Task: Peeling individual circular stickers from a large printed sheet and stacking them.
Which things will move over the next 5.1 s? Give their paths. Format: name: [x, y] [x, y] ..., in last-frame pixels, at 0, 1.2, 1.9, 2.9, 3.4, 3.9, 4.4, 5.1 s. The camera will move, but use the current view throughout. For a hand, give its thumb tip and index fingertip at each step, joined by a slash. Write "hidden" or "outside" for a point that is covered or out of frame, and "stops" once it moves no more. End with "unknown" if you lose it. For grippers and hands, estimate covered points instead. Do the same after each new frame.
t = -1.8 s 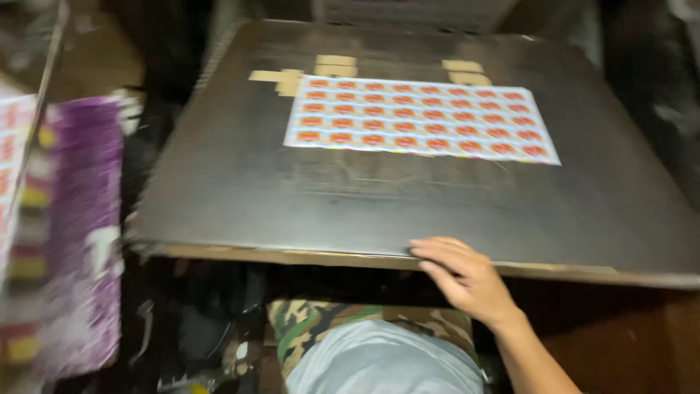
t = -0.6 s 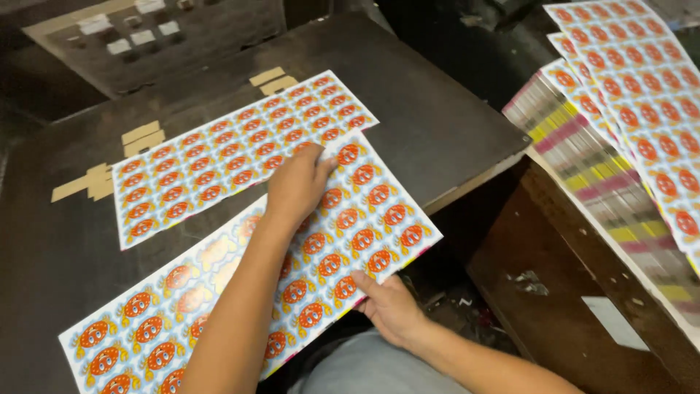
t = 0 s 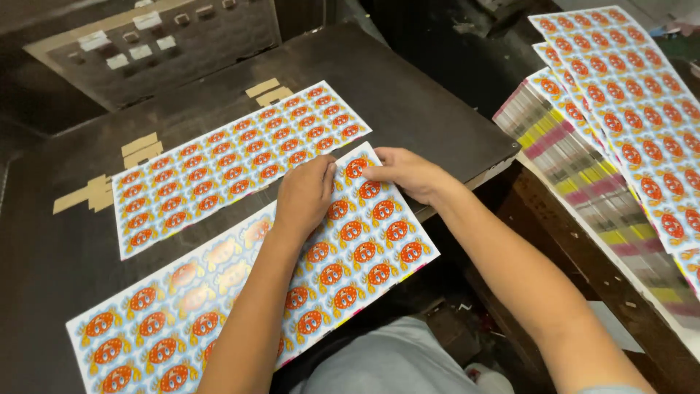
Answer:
small stack of orange die-cut stickers: hidden hidden [363, 169] [354, 164] [356, 166] [362, 173] [361, 177] [356, 189]
left hand: [336, 167]/[334, 167] [359, 169]/[350, 163] [359, 175]/[354, 173] [346, 165]/[352, 148] [352, 167]/[357, 149] [357, 184]/[360, 180] [370, 195]/[361, 189] [370, 198]/[360, 195]
right hand: [370, 173]/[362, 160] [361, 173]/[356, 164] [373, 154]/[365, 166] [371, 193]/[371, 164] [373, 192]/[366, 165] [377, 190]/[370, 167] [379, 191]/[375, 174] [390, 178]/[382, 181]

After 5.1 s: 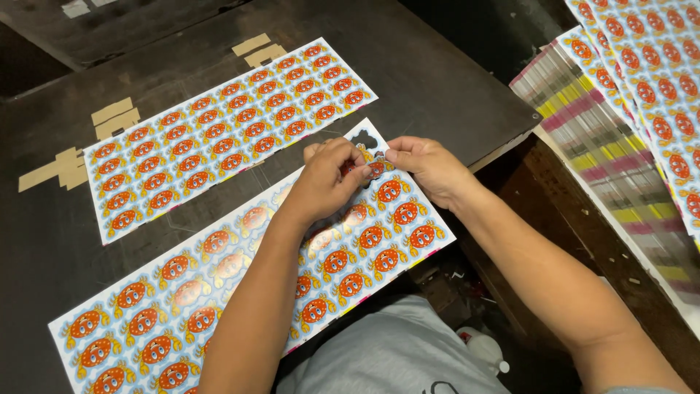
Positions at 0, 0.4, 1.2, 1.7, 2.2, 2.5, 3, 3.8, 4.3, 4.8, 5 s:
printed sheet of orange cartoon stickers: [254, 287] [254, 280] [250, 278] [255, 281] [243, 282] [248, 255] [240, 263] [243, 256] [253, 261] [248, 261] [247, 263]
small stack of orange die-cut stickers: [352, 165] [355, 131] [367, 153] [369, 175] [359, 169] [351, 134] [354, 157] [374, 163] [385, 172] [384, 178] [388, 186]
left hand: [368, 175]/[357, 171] [347, 145]/[340, 144] [356, 156]/[365, 155] [382, 191]/[376, 169] [369, 178]/[362, 168] [358, 144]/[350, 125] [360, 164]/[365, 149] [372, 171]/[383, 153] [380, 180]/[391, 162] [397, 205]/[399, 169] [396, 204]/[398, 173]
right hand: [388, 151]/[379, 154] [389, 160]/[380, 149] [385, 185]/[385, 157] [389, 183]/[381, 160] [388, 182]/[382, 172] [379, 159]/[373, 153] [394, 194]/[388, 165] [398, 189]/[387, 159] [400, 190]/[390, 164] [405, 185]/[395, 173] [411, 177]/[399, 176]

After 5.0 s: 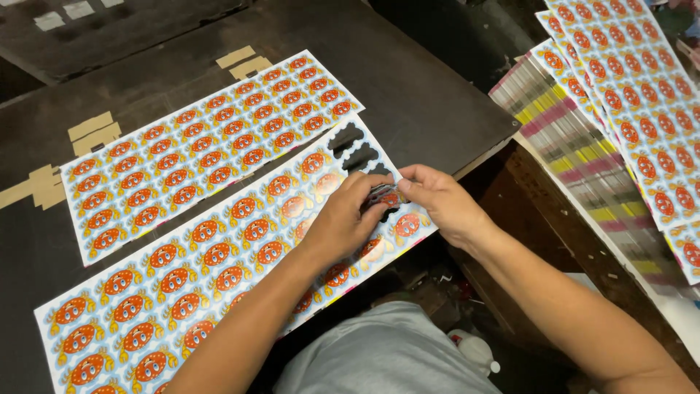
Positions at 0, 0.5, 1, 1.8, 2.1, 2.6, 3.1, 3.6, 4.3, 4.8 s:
printed sheet of orange cartoon stickers: [241, 274] [235, 274] [227, 275] [249, 265] [245, 262] [242, 261] [241, 255] [232, 266] [227, 249] [234, 244]
small stack of orange die-cut stickers: [380, 194] [353, 181] [378, 188] [388, 198] [385, 206] [351, 197] [357, 225] [246, 173] [251, 135] [252, 148]
left hand: [387, 211]/[389, 180] [362, 189]/[364, 174] [371, 193]/[385, 172] [393, 212]/[394, 186] [399, 226]/[391, 193] [368, 215]/[359, 186] [368, 232]/[372, 211] [258, 184]/[258, 161] [265, 146]/[259, 133] [270, 151]/[270, 156]
right hand: [401, 185]/[390, 184] [414, 211]/[405, 196] [406, 214]/[402, 202] [403, 211]/[396, 194] [408, 203]/[393, 198] [417, 201]/[410, 192] [369, 220]/[368, 212] [322, 167]/[315, 130] [311, 139]/[303, 133] [291, 149]/[293, 136]

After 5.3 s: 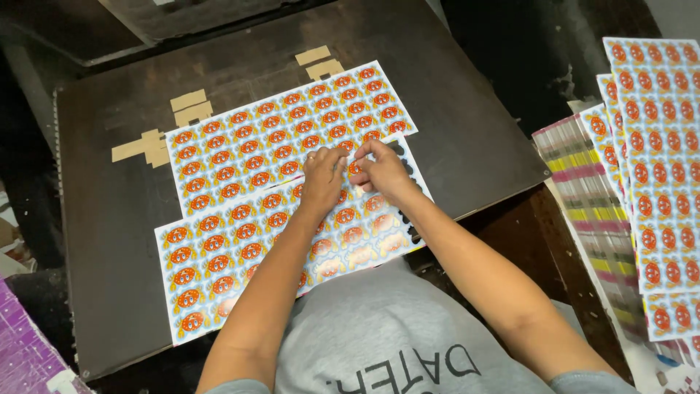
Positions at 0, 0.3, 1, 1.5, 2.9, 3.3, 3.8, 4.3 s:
printed sheet of orange cartoon stickers: [297, 235] [299, 230] [314, 217] [306, 215] [308, 207] [317, 198] [309, 217] [310, 222]
small stack of orange die-cut stickers: [332, 151] [333, 151] [334, 150] [352, 153] [363, 173] [342, 146] [334, 157] [362, 181]
left hand: [344, 158]/[346, 154] [340, 157]/[342, 151] [346, 157]/[345, 150] [355, 155]/[353, 151] [365, 179]/[367, 165] [345, 155]/[346, 144] [339, 160]/[340, 153] [353, 183]/[357, 176]
right hand: [357, 160]/[357, 156] [365, 165]/[362, 152] [382, 150]/[372, 143] [383, 188]/[387, 174] [383, 168]/[375, 161] [398, 163]/[387, 159] [409, 185]/[408, 175] [388, 182]/[389, 177]

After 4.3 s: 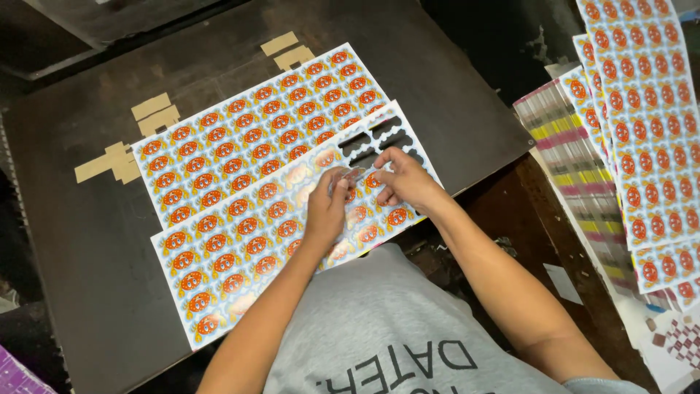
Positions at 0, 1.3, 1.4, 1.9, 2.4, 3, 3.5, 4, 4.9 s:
printed sheet of orange cartoon stickers: [301, 224] [304, 220] [307, 222] [304, 225] [295, 228] [291, 212] [300, 205] [286, 214] [313, 214]
small stack of orange die-cut stickers: [350, 176] [372, 187] [345, 175] [318, 141] [303, 148] [352, 182] [368, 189] [356, 205] [306, 155]
left hand: [341, 179]/[345, 171] [357, 184]/[357, 174] [336, 172]/[338, 163] [314, 150]/[317, 139] [303, 156]/[302, 146] [345, 187]/[346, 171] [370, 199]/[366, 175] [350, 208]/[352, 194] [308, 163]/[308, 152]
right hand: [377, 173]/[377, 167] [390, 167]/[382, 165] [395, 167]/[386, 164] [406, 195]/[402, 177] [384, 192]/[380, 191] [384, 190]/[378, 178] [384, 186]/[372, 174] [379, 195]/[367, 183] [427, 195]/[421, 188]

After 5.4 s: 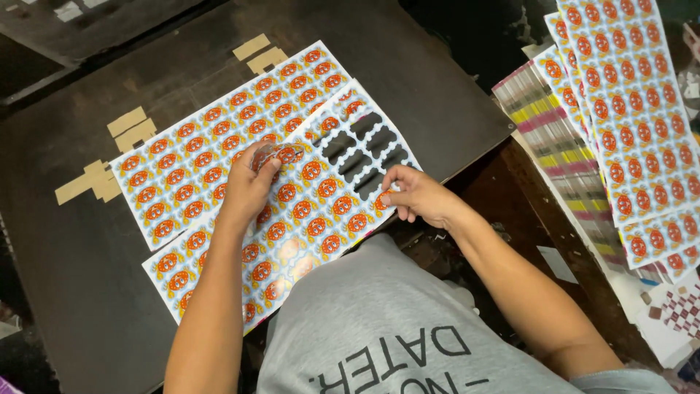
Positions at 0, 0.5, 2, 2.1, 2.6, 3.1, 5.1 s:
printed sheet of orange cartoon stickers: [291, 217] [248, 227] [278, 220] [277, 211] [276, 207] [282, 214] [313, 135]
small stack of orange die-cut stickers: [279, 155] [320, 190] [343, 193] [349, 194] [354, 195] [340, 190] outside
left hand: [276, 159]/[273, 147] [328, 194]/[327, 184] [346, 196]/[343, 183] [350, 199]/[348, 187] [355, 201]/[352, 186] [350, 198]/[346, 181] unknown
right hand: [382, 198]/[384, 191] [369, 193]/[367, 194] [368, 194]/[359, 176] [367, 195]/[357, 175] [377, 186]/[361, 172] [390, 182]/[390, 165] outside

